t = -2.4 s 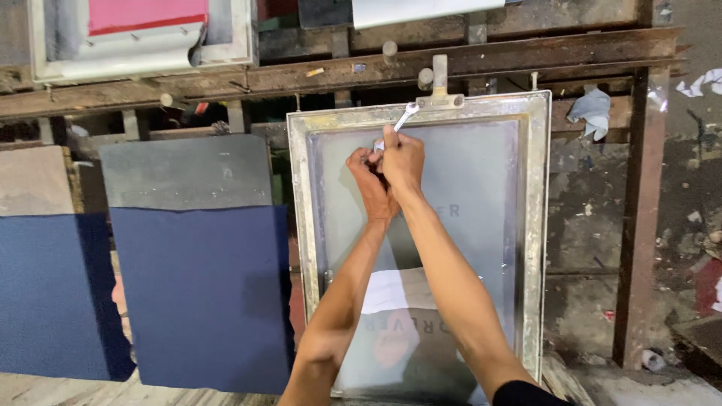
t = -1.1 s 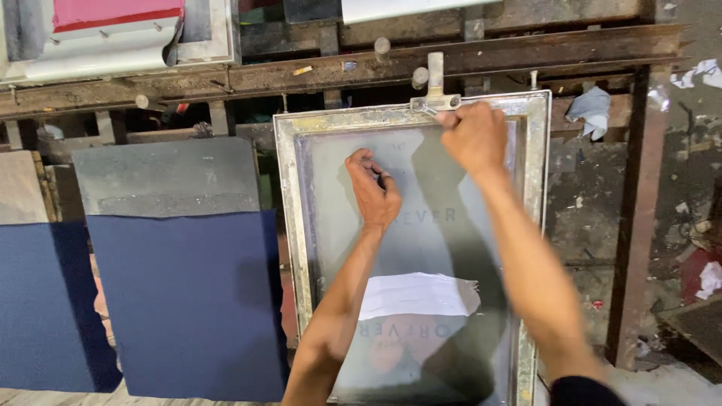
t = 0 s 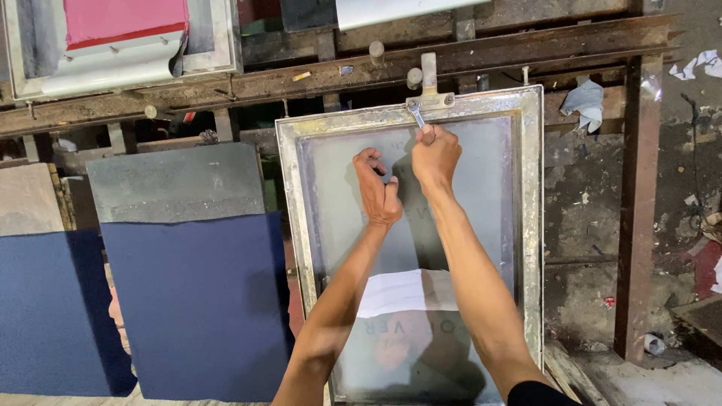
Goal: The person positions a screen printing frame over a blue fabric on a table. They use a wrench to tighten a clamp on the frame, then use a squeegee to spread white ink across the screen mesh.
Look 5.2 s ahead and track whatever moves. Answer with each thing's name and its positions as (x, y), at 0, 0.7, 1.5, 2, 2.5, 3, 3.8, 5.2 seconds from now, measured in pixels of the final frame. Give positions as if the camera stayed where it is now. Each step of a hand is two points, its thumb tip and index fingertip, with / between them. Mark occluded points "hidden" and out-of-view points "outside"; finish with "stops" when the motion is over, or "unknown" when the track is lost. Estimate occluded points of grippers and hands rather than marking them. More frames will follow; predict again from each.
small silver wrench: (421, 122) (416, 122) (461, 115) (468, 79) (457, 80) (459, 76) (461, 78) (475, 96)
left hand: (392, 178)/(375, 151) (389, 172)/(375, 151) (394, 168)/(383, 149) (422, 164)/(407, 145) (421, 164)/(403, 144) stops
right hand: (429, 133)/(415, 146) (423, 136)/(408, 149) (470, 121)/(463, 132) (491, 62)/(476, 78) (460, 67)/(464, 70) (455, 64)/(462, 64) (461, 66)/(465, 70) (485, 96)/(493, 91)

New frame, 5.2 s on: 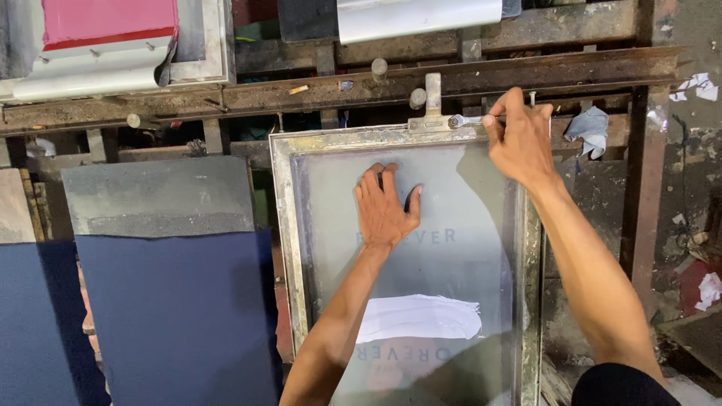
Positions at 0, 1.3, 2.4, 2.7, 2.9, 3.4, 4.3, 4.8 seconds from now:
metal screen printing frame: (412, 270) (412, 270) (408, 262) (408, 272) (411, 288) (409, 268) (408, 257) (414, 288)
left hand: (417, 185)/(394, 167) (416, 185)/(390, 164) outside/(295, 397) outside/(302, 403) outside outside/(305, 394) (309, 403)/(308, 385) outside
right hand: (486, 120)/(495, 115) (487, 142)/(489, 141) outside outside outside outside/(542, 404) outside/(532, 394) outside

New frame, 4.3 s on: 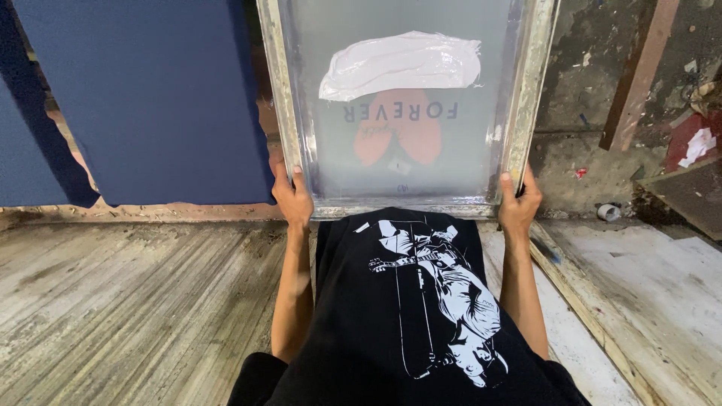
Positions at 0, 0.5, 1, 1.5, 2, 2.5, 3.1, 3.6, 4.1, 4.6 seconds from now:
aluminium squeegee with yellow blade: hidden hidden hidden hidden hidden hidden hidden hidden outside (605, 181)
left hand: (293, 170)/(292, 157) (296, 181)/(278, 151) (287, 182)/(270, 153) (296, 166)/(281, 137) (293, 156)/(279, 131) (292, 152)/(277, 128) (270, 6)/outside outside (265, 14)/outside (287, 110)/(278, 96)
right hand: (500, 175)/(518, 156) (514, 188)/(543, 159) (517, 189)/(546, 161) (506, 170)/(532, 145) (505, 167)/(532, 141) (509, 164)/(533, 141) unknown

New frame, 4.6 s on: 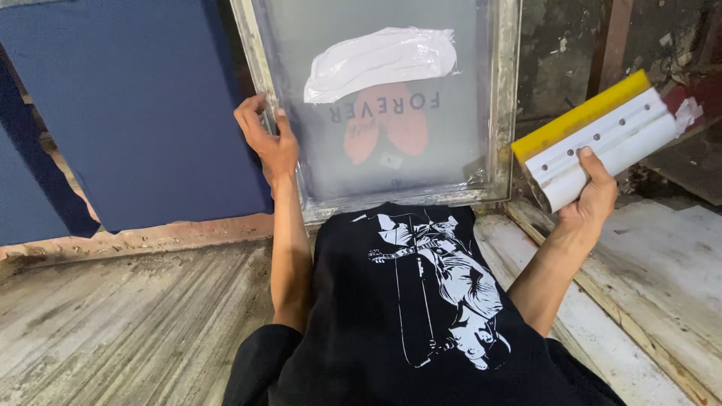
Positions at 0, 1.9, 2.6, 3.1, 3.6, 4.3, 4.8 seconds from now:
metal screen printing frame: (378, 17) (379, 9) (380, 4) (384, 33) (387, 42) (389, 40) (388, 55)
left hand: (275, 109)/(264, 97) (288, 120)/(269, 102) (298, 105)/(274, 85) (295, 101)/(273, 81) (297, 102)/(276, 84) (297, 100)/(277, 83) (277, 101)/(264, 90)

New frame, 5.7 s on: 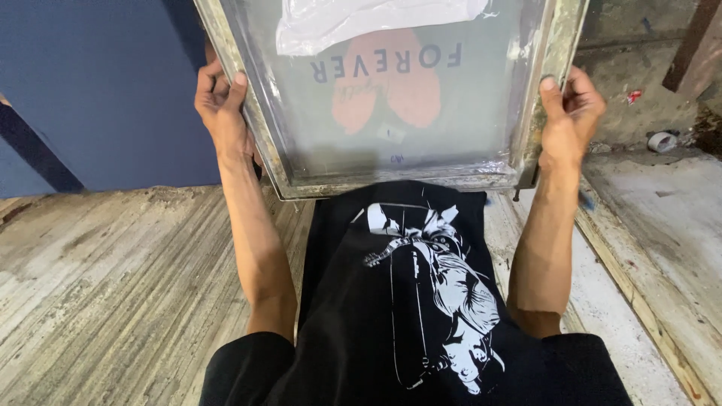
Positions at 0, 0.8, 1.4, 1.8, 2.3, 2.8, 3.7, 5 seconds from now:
metal screen printing frame: (386, 7) outside outside outside outside outside stops

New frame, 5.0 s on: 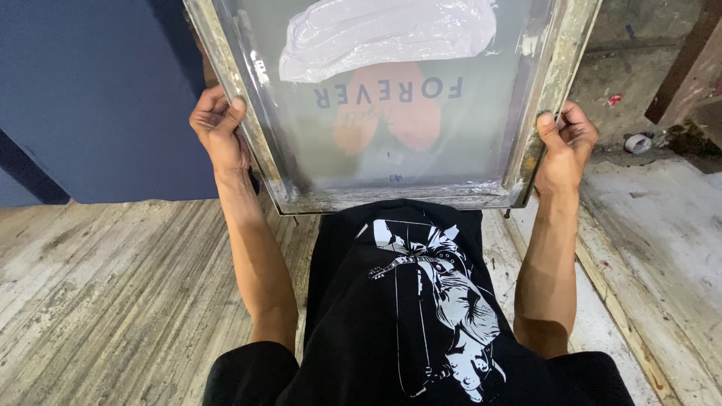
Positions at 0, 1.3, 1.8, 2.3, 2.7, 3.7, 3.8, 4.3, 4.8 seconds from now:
metal screen printing frame: (388, 9) outside outside outside outside outside outside outside outside
left hand: (243, 99)/(235, 87) (201, 24)/(190, 8) (192, 15)/(216, 42) (190, 11)/(215, 36) (191, 10)/(215, 34) (194, 11)/(216, 31) (193, 9)/(219, 41) (196, 8)/(215, 28) (216, 26)/(215, 24)
right hand: (543, 112)/(545, 107) outside outside unknown

